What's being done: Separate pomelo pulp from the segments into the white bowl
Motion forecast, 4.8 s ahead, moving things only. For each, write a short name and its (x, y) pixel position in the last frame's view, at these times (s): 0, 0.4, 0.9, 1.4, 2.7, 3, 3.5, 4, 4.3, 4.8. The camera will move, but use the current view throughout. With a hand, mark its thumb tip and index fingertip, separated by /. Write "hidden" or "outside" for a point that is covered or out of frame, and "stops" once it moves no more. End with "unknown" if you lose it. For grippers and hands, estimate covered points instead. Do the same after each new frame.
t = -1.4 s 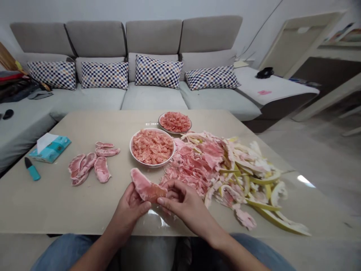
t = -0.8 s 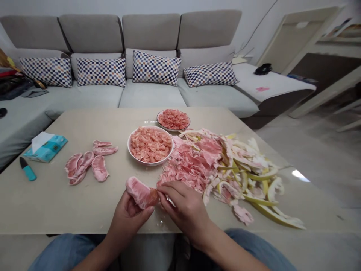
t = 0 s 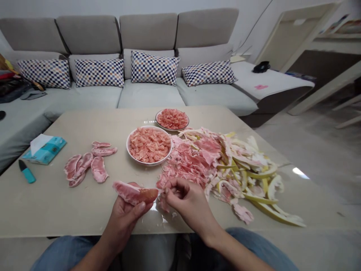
pink pomelo segment: (135, 193) (134, 188) (135, 193) (138, 194) (136, 198) (134, 194) (136, 196) (140, 200) stops
left hand: (145, 201)/(138, 187) (139, 196)/(136, 185) (144, 197)/(139, 187) (141, 193)/(138, 189) (149, 198)/(143, 197) (143, 194)/(140, 190) (150, 201)/(137, 183) (154, 206)/(144, 186) (155, 209)/(147, 194) (155, 213)/(146, 201)
right hand: (165, 192)/(165, 193) (162, 190)/(163, 194) (151, 198)/(150, 196) (157, 193)/(156, 202) (161, 194)/(159, 200) (161, 189)/(156, 191) (158, 199)/(152, 200) (159, 205)/(155, 209) (161, 206)/(155, 211) (156, 207)/(152, 211)

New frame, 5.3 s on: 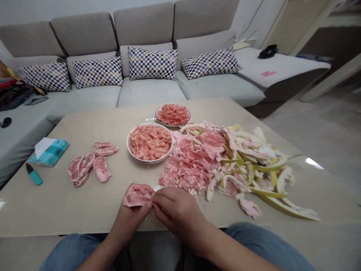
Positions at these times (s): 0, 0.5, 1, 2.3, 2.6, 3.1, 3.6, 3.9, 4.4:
pink pomelo segment: (138, 198) (140, 208) (145, 196) (128, 196) (126, 195) (125, 195) (130, 188) (132, 189) (127, 192)
left hand: (154, 200)/(146, 197) (152, 212)/(143, 200) (141, 188)/(150, 185) (140, 191)/(130, 182) (139, 189)/(128, 181) (138, 188)/(125, 178) (133, 182)/(131, 177) (138, 188)/(132, 175) (139, 191)/(131, 179)
right hand: (156, 202)/(151, 205) (161, 183)/(160, 190) (159, 184)/(158, 192) (145, 202)/(150, 198) (150, 200)/(148, 198) (146, 200)/(148, 196) (162, 145)/(153, 141) (162, 142)/(156, 141) (143, 188)/(143, 192)

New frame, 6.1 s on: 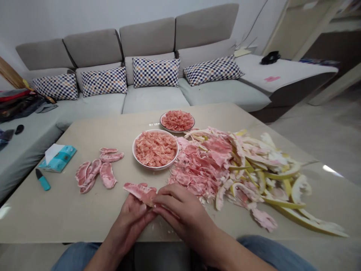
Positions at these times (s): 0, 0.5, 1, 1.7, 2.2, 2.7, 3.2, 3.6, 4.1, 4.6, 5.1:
pink pomelo segment: (141, 193) (135, 203) (136, 202) (137, 203) (131, 201) (128, 203) (127, 200) (127, 200) (124, 199) (132, 206) (135, 210)
left hand: (145, 202)/(145, 187) (149, 206)/(144, 195) (148, 206)/(140, 191) (153, 207)/(140, 189) (149, 205)/(137, 189) (148, 205)/(134, 188) (143, 200)/(131, 185) (142, 202)/(131, 186) (138, 200)/(130, 184) (149, 202)/(144, 198) (146, 205)/(144, 203)
right hand: (156, 207)/(150, 204) (153, 210)/(151, 202) (151, 206)/(153, 208) (148, 210)/(153, 202) (156, 195)/(155, 197) (157, 193)/(156, 195) (152, 212)/(149, 195) (149, 207)/(148, 200) (153, 200)/(150, 191) (154, 199)/(150, 198) (153, 202)/(149, 203)

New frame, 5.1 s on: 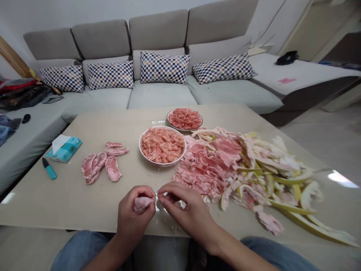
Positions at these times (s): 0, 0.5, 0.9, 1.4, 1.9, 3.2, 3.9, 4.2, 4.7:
pink pomelo segment: (143, 203) (139, 199) (146, 198) (147, 159) (162, 178) (158, 142) (154, 148) (151, 145) (150, 138)
left hand: (153, 200)/(151, 198) (151, 195)/(147, 197) (158, 198)/(153, 200) (164, 162)/(157, 161) (165, 186)/(168, 183) (171, 146)/(165, 143) (168, 143)/(163, 143) (164, 141)/(159, 140) (163, 141)/(157, 138)
right hand: (161, 197)/(157, 197) (165, 190)/(162, 189) (173, 181)/(169, 178) (173, 155)/(169, 153) (184, 150)/(179, 151) (171, 143)/(171, 146) (175, 139)/(172, 147) (171, 134)/(170, 133) (170, 137)/(168, 139)

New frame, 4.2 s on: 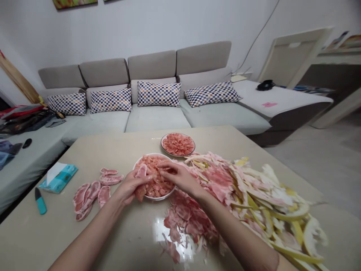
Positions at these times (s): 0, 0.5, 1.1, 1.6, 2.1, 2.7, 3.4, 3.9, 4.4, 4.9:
pink pomelo segment: (141, 181) (141, 173) (134, 176) (131, 180) (132, 176) (128, 175) (128, 178) (130, 181) (132, 180) (133, 179)
left hand: (153, 177)/(150, 174) (152, 177)/(147, 172) (136, 164)/(136, 163) (143, 182)/(138, 171) (141, 177)/(137, 172) (139, 176)/(132, 170) (132, 169)/(132, 173) (144, 174)/(141, 176) (145, 172)/(143, 178) (144, 171)/(142, 174)
right hand: (160, 171)/(159, 168) (159, 172)/(157, 174) (151, 174)/(149, 175) (141, 194)/(142, 183) (145, 181)/(141, 178) (149, 172)/(146, 172) (150, 176)/(145, 169) (148, 179)/(142, 173) (149, 174)/(147, 175) (153, 172)/(149, 165)

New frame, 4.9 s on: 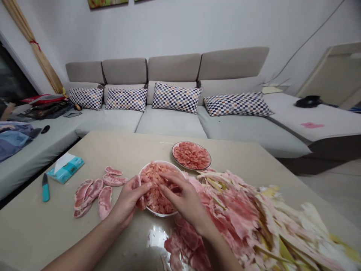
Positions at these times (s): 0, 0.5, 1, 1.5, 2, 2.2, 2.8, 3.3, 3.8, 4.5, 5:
pink pomelo segment: (138, 188) (140, 188) (140, 184) (144, 182) (146, 182) (148, 181) (144, 169) (149, 182) (139, 190) (127, 217) (130, 217)
left hand: (152, 182)/(149, 184) (156, 187)/(152, 187) (155, 182)/(152, 183) (160, 185)/(156, 184) (160, 184)/(156, 184) (162, 184)/(157, 183) (155, 167)/(154, 167) (156, 178)/(153, 170) (149, 197)/(141, 182) (135, 224)/(128, 204) (136, 223)/(132, 203)
right hand: (161, 186)/(158, 176) (159, 190)/(155, 186) (162, 185)/(159, 181) (165, 185)/(161, 183) (162, 183)/(160, 182) (164, 182)/(162, 184) (173, 177)/(167, 172) (157, 190)/(156, 185) (157, 199)/(153, 194) (149, 223)/(142, 226) (151, 224)/(144, 227)

